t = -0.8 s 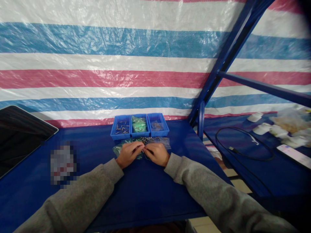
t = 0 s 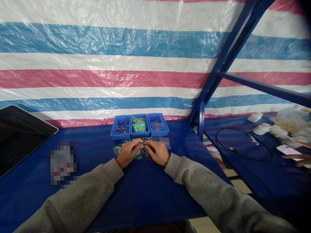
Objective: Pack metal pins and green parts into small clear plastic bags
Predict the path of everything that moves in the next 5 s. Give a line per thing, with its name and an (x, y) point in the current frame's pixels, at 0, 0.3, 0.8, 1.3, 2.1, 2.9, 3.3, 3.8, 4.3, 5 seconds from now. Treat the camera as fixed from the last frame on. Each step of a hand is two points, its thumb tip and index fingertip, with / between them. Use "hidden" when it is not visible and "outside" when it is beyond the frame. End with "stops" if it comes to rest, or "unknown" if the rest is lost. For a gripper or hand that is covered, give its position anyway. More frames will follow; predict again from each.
left hand: (142, 146)/(143, 142) (142, 146)/(144, 143) (144, 147)/(145, 145) (144, 147)/(146, 146) stops
right hand: (146, 148)/(144, 145) (145, 150)/(142, 149) (145, 149)/(144, 151) (146, 150)/(144, 152) stops

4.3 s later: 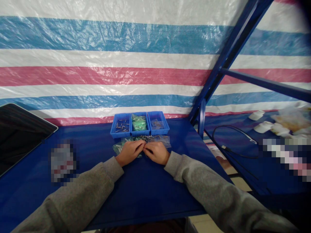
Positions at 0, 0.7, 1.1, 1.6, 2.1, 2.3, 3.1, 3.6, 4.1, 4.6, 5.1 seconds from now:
right hand: (144, 150)/(145, 152) (144, 150)/(144, 152) (144, 150)/(145, 152) (144, 150)/(145, 152) (144, 150)/(145, 151) (144, 150)/(145, 151) (146, 147)/(144, 148) (145, 148)/(144, 149) (146, 147)/(144, 148) (148, 144)/(146, 144) (147, 145)/(146, 144)

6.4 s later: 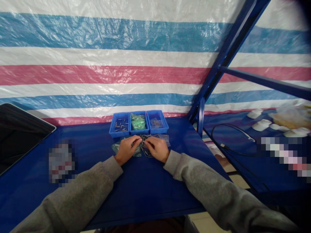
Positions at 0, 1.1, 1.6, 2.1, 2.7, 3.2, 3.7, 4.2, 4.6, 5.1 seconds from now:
small clear bag of green parts: hidden hidden (125, 144) (130, 142) (139, 138) (142, 141) stops
left hand: (141, 141)/(142, 141) (132, 134)/(134, 134) (123, 148)/(120, 143) (126, 144)/(125, 145) (137, 135)/(140, 133) (138, 139)/(140, 136) (139, 140)/(140, 138) stops
right hand: (146, 143)/(144, 144) (144, 146)/(142, 142) (146, 145)/(146, 146) (146, 144)/(146, 146) (149, 139)/(147, 131) (149, 138)/(148, 140) (148, 140)/(147, 138) (148, 140)/(146, 140) (146, 145)/(145, 142) (147, 139)/(147, 141)

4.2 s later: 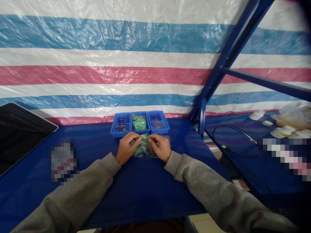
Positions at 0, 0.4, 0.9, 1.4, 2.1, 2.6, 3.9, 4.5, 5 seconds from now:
right hand: (150, 140)/(147, 140) (147, 145)/(146, 142) (149, 139)/(149, 142) (148, 140)/(149, 144) (148, 139)/(148, 144) (149, 138)/(148, 142) (151, 138)/(150, 131) (152, 139)/(147, 135) (151, 139)/(147, 137)

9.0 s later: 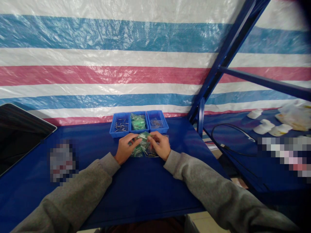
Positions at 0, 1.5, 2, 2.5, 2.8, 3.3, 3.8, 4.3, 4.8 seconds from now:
small clear bag of green parts: (144, 139) (143, 137) (143, 136) (137, 126) (139, 123) stops
left hand: (141, 140)/(141, 138) (141, 140)/(142, 139) (140, 139)/(141, 137) (134, 134)/(134, 131) (137, 129)/(140, 126) (139, 134)/(143, 130) (140, 132)/(143, 128) (139, 133)/(142, 130) (142, 134)/(145, 130)

